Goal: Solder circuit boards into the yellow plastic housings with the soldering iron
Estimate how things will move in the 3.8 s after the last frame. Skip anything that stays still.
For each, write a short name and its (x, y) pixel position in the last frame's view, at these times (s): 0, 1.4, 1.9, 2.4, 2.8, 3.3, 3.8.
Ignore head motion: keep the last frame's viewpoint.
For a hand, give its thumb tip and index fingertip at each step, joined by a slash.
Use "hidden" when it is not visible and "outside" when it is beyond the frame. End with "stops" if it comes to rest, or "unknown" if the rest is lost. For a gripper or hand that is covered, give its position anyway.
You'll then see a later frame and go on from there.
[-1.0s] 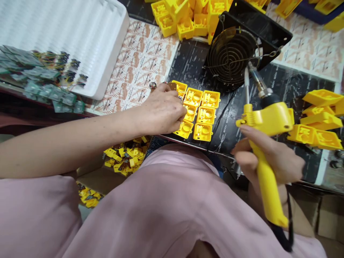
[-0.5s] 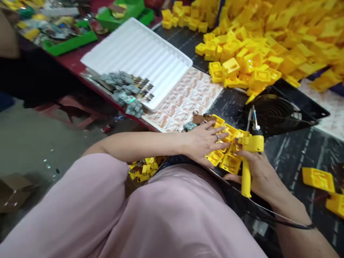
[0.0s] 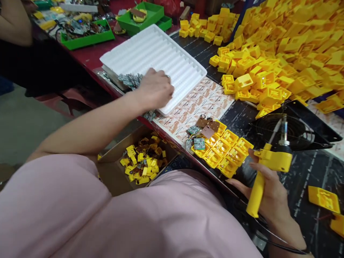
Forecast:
yellow soldering iron: (267, 166) (292, 177) (323, 215) (306, 240) (283, 236) (274, 233) hidden
left hand: (178, 100)/(170, 104) (267, 158)/(270, 159) (229, 156)/(227, 157) (221, 159)/(212, 160) stops
right hand: (227, 178)/(245, 162) (249, 166)/(275, 171) (281, 208)/(277, 197) (292, 229)/(308, 216) (260, 218)/(275, 229) (253, 221)/(266, 229) unknown

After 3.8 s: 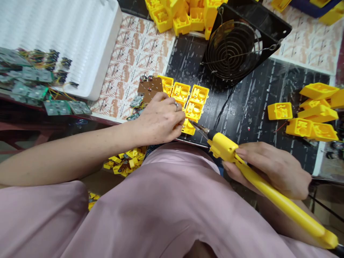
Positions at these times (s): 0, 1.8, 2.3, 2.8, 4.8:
left hand: (179, 122)/(175, 125) (179, 122)/(173, 127) (179, 123)/(176, 125) (175, 115)/(174, 119) (87, 61)/(97, 71)

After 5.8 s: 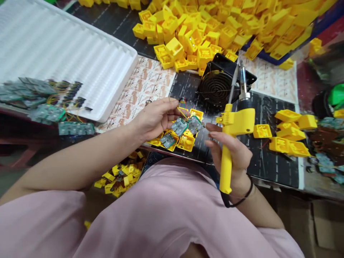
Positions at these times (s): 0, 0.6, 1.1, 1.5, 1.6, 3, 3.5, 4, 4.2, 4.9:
yellow soldering iron: (230, 135) (268, 125) (243, 131) (271, 153) (289, 156) (284, 150) (280, 160) (289, 192) (318, 183) (238, 161)
small green circuit board with wires: (196, 125) (223, 127) (211, 128) hidden hidden hidden hidden hidden hidden hidden
small green circuit board with wires: (180, 128) (152, 134) (152, 134) (152, 134) (152, 134) (152, 134) (152, 134) (152, 134) hidden hidden
left hand: (183, 104)/(179, 107) (170, 120)/(169, 118) (230, 111)/(209, 115) (181, 115)/(182, 118) (180, 118)/(181, 122) unknown
right hand: (199, 142)/(207, 134) (222, 127)/(245, 121) (209, 133)/(223, 126) (252, 164)/(268, 137) (286, 163)/(308, 133) (284, 135)/(271, 125) (269, 151)/(262, 139) (270, 190)/(301, 170) outside/(319, 170) (226, 158)/(234, 149)

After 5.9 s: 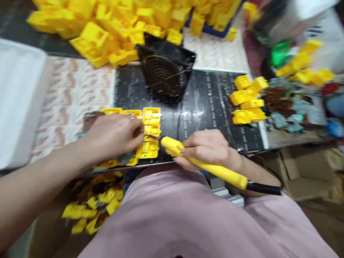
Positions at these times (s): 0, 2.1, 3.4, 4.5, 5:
yellow soldering iron: (193, 158) hidden (200, 143) (202, 139) (157, 106)
left hand: (141, 131)/(136, 135) (138, 128)/(141, 130) (143, 122)/(144, 122) (92, 138)/(102, 135) (112, 114)/(120, 115)

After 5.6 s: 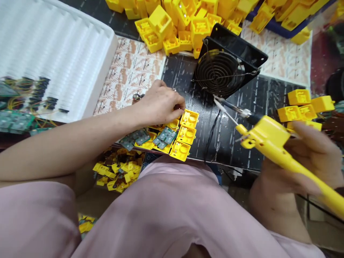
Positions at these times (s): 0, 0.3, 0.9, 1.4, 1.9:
yellow soldering iron: (279, 152) (245, 150) (242, 149) (243, 146) (240, 153)
left hand: (181, 110)/(179, 113) (182, 110)/(180, 113) (183, 111)/(178, 114) (181, 107)/(189, 101) (181, 116)/(176, 121)
right hand: (282, 169)/(276, 126) (228, 145)/(240, 132) (222, 145)/(228, 148) (226, 142)/(242, 127) (224, 149)/(235, 137)

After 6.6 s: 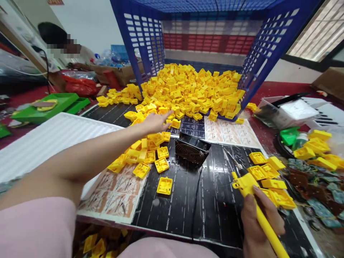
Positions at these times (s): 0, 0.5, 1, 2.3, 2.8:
yellow soldering iron: (254, 202) (256, 204) hidden (189, 190) (189, 213)
yellow plastic housing: (162, 166) (162, 166) (145, 184) (138, 201) (151, 210)
yellow plastic housing: (164, 186) (164, 186) (164, 186) (176, 196) (179, 195)
left hand: (168, 126)/(170, 117) (151, 184)/(160, 167) (145, 192)/(150, 185) (134, 197)/(147, 189) (154, 213)/(155, 192)
right hand: (242, 191)/(249, 190) (247, 208)/(263, 192) unknown

